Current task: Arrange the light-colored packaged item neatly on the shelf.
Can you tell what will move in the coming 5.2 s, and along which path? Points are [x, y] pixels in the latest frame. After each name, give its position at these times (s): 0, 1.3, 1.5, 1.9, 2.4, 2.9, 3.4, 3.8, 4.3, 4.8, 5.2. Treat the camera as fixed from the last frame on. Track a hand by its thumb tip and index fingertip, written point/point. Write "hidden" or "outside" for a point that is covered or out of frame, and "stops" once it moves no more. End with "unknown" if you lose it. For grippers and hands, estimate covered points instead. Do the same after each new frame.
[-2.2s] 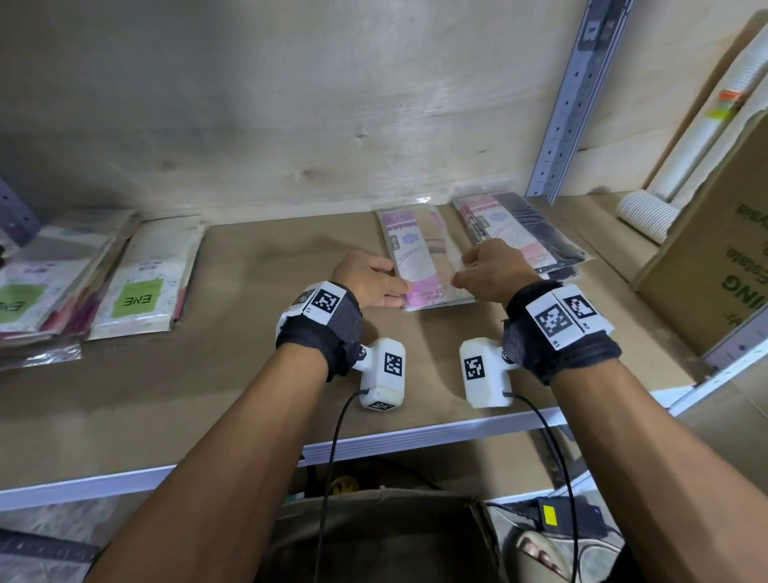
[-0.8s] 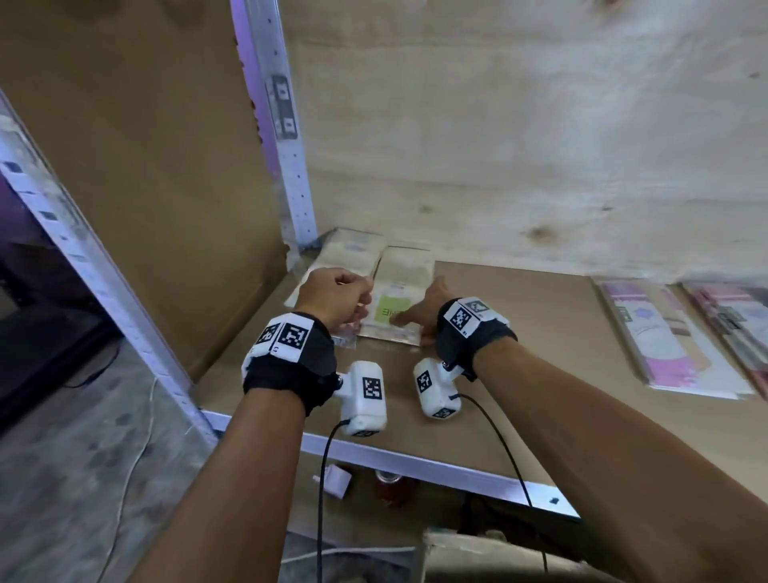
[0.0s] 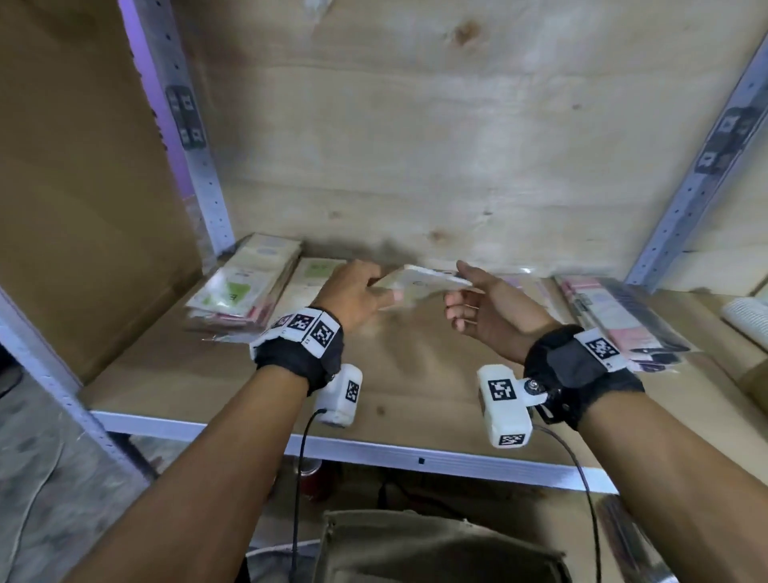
green pack of white socks: [420, 280] [470, 344] [466, 344] [490, 321] [462, 324] [452, 332] [452, 312] [451, 308] stops
left hand: [401, 297]/[387, 300] [422, 270]/[424, 295] [416, 276]/[425, 298] [467, 318]/[456, 325] [451, 344]/[430, 334] [434, 341]/[420, 340] [437, 321]/[426, 322] [439, 315]/[426, 321] [400, 300]/[397, 303] [277, 286]/[277, 293] [273, 286]/[273, 296]
right hand: [455, 270]/[445, 284] [500, 345]/[505, 353] [498, 342]/[497, 349] [510, 340]/[509, 335] [483, 359]/[492, 332] [471, 350]/[478, 336] [467, 331]/[470, 322] [466, 326]/[468, 319] [465, 322]/[459, 318] [330, 307]/[333, 312] [304, 321]/[334, 305]

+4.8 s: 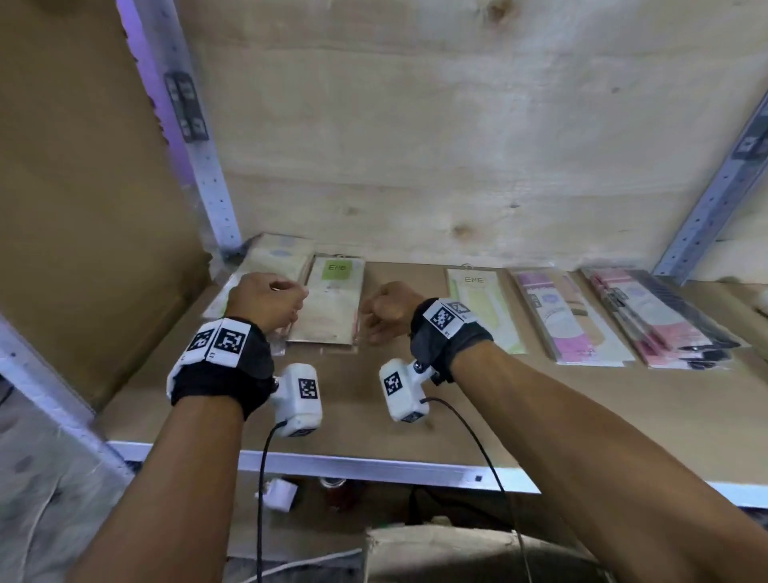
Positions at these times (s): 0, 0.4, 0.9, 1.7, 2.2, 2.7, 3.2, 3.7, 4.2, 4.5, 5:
green pack of pink socks: [330, 299] [337, 300] [401, 296] [502, 326] [504, 356] [487, 345] [497, 312] [511, 309] [492, 307] stops
left hand: [305, 292]/[305, 299] [303, 292]/[304, 303] [397, 273]/[387, 291] [483, 296]/[487, 295] [450, 283]/[444, 312] [432, 282]/[437, 294] [485, 325]/[472, 321] [491, 331]/[479, 324] [476, 328]/[459, 316] [460, 336]/[451, 323] [461, 333]/[452, 318]
right hand: [362, 312]/[365, 318] [332, 327]/[360, 308] [427, 310]/[425, 299] [535, 326]/[535, 317] [547, 356]/[535, 341] [528, 343]/[520, 334] [527, 315]/[536, 321] [539, 317]/[548, 325] [537, 330]/[530, 307] [523, 332]/[514, 317] [521, 327]/[517, 311]

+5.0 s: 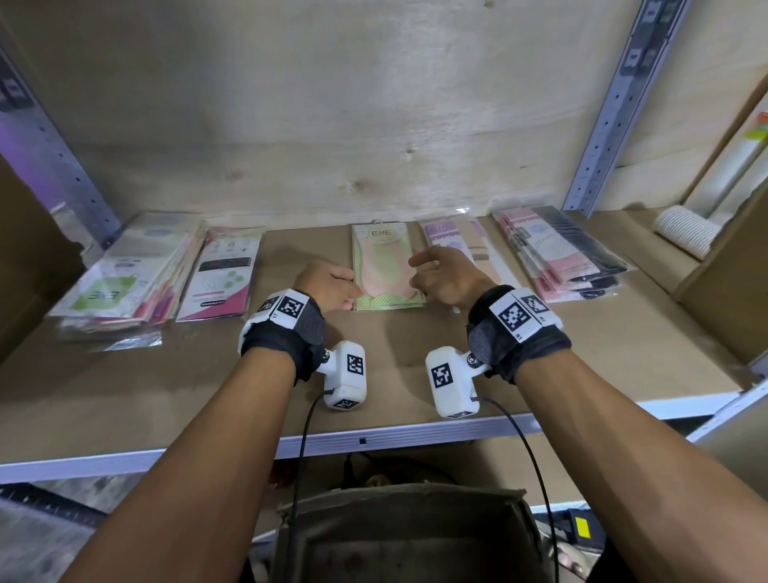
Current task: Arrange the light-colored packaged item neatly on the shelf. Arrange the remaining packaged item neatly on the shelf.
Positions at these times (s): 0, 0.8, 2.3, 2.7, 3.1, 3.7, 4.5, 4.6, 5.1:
pink and beige stocking pack: [462, 245] [481, 259] [456, 242] stops
pink and black stocking pack: [221, 274] [221, 274] [221, 274] [221, 274] [208, 276] [251, 281] [360, 272] [385, 278] [385, 263]
left hand: [358, 294]/[353, 280] [477, 269]/[451, 250] [332, 246]/[333, 251] [198, 241]/[202, 247] [159, 251]/[156, 260] [200, 261]/[196, 266] [327, 260]/[327, 263] [330, 260]/[329, 262] [329, 241]/[335, 255]
right hand: [413, 280]/[412, 264] [498, 267]/[501, 247] [427, 267]/[416, 266] [293, 287]/[286, 289] [220, 285]/[240, 290] [277, 277]/[277, 281] [400, 282]/[399, 278] [423, 263]/[422, 261] [446, 264]/[449, 248]

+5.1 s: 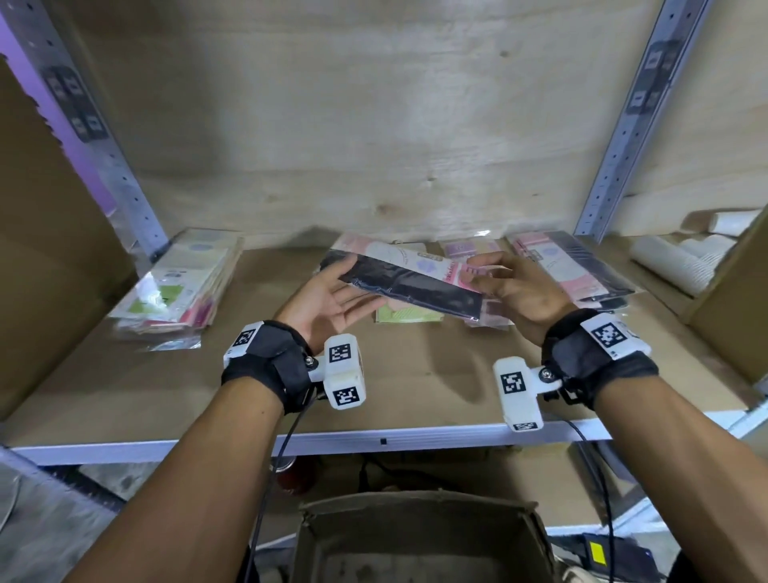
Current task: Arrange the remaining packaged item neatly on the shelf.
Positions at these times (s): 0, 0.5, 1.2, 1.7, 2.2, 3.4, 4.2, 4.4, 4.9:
pink and black stocking pack: [408, 279] [406, 314] [406, 273] [397, 315] [419, 315] [435, 315] [407, 275] [407, 277] [447, 272]
left hand: [359, 258]/[362, 270] [345, 284]/[354, 297] [390, 310]/[389, 290] [317, 257]/[317, 264] [331, 260]/[327, 296] [352, 248]/[363, 286] [406, 298]/[402, 289] [393, 300]/[392, 291] [446, 300]/[442, 284]
right hand: [464, 281]/[467, 267] [464, 294]/[460, 267] [430, 290]/[430, 285] [444, 308]/[437, 305] [473, 301]/[465, 299] [491, 299]/[478, 292] [440, 292]/[454, 282] [440, 303]/[449, 289] [471, 291]/[489, 281]

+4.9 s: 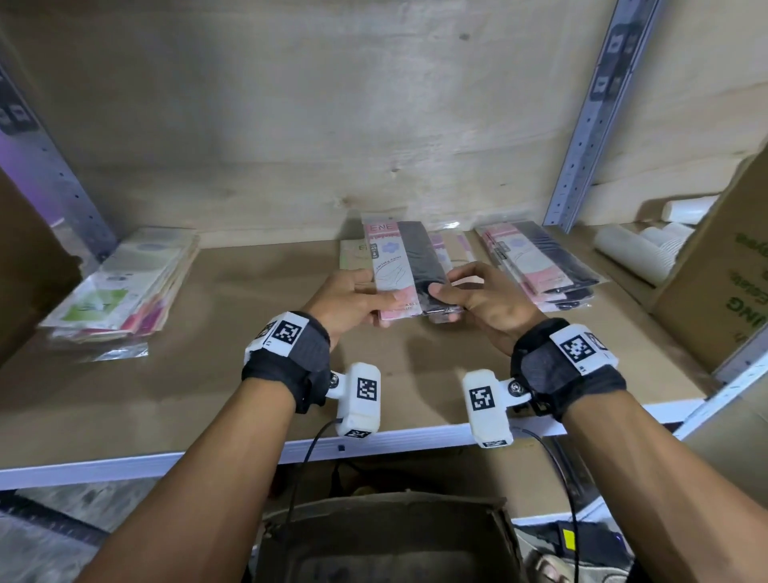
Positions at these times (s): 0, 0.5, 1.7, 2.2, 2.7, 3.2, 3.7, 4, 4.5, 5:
pink and black stocking pack: [408, 267] [494, 228] [527, 259] stops
green pack of grey socks: [120, 279] [120, 279] [120, 279] [120, 279] [120, 279] [120, 279] [157, 277] [166, 282] [258, 275] [371, 252]
cream pack with green label: hidden hidden hidden hidden hidden hidden hidden hidden [151, 277] [176, 289]
left hand: [405, 298]/[402, 281] [484, 251]/[475, 243] [544, 272]/[526, 265] [541, 270]/[524, 266] [415, 236]/[414, 238] [238, 245]/[241, 249] [66, 257]/[83, 285] [88, 278]/[96, 295] [176, 319]/[181, 269] [308, 253]/[309, 246]
right hand: [431, 287]/[450, 276] [531, 242]/[541, 237] [577, 268]/[585, 259] [575, 268]/[581, 257] [524, 230]/[519, 236] [323, 263]/[318, 269] [150, 289]/[145, 295] [144, 301]/[147, 295] [254, 292]/[257, 291] [383, 239]/[372, 242]

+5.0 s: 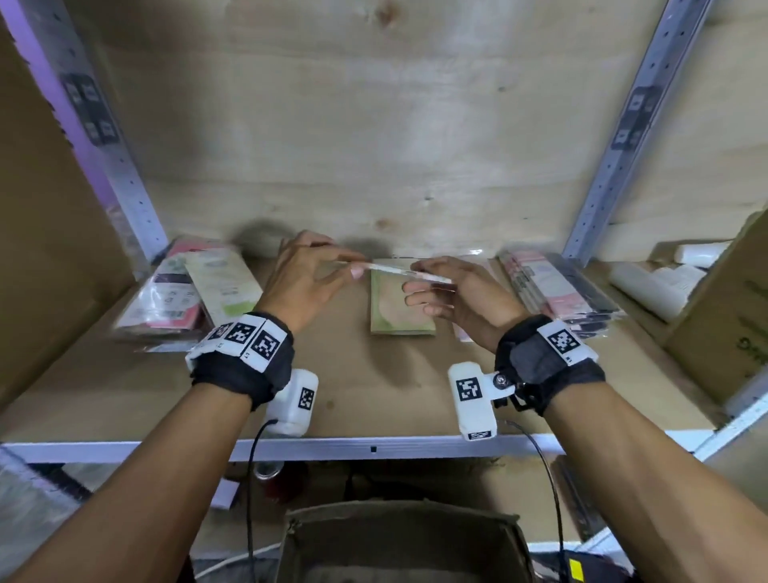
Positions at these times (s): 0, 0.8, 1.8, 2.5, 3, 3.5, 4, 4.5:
green pack of grey socks: [402, 272] [399, 295] [397, 335] [420, 291] [413, 291] [401, 289] stops
left hand: [358, 269]/[359, 262] [376, 277]/[377, 279] [342, 262]/[347, 280] [400, 322]/[395, 307] [394, 327]/[383, 308] [380, 309]/[370, 297] [384, 319]/[373, 306] [366, 298]/[360, 293]
right hand: [426, 262]/[414, 263] [419, 305]/[424, 308] [429, 333]/[421, 321] [434, 301]/[445, 298] [437, 322]/[439, 307] [435, 322]/[437, 302] [426, 315]/[428, 311] [424, 301]/[427, 292]

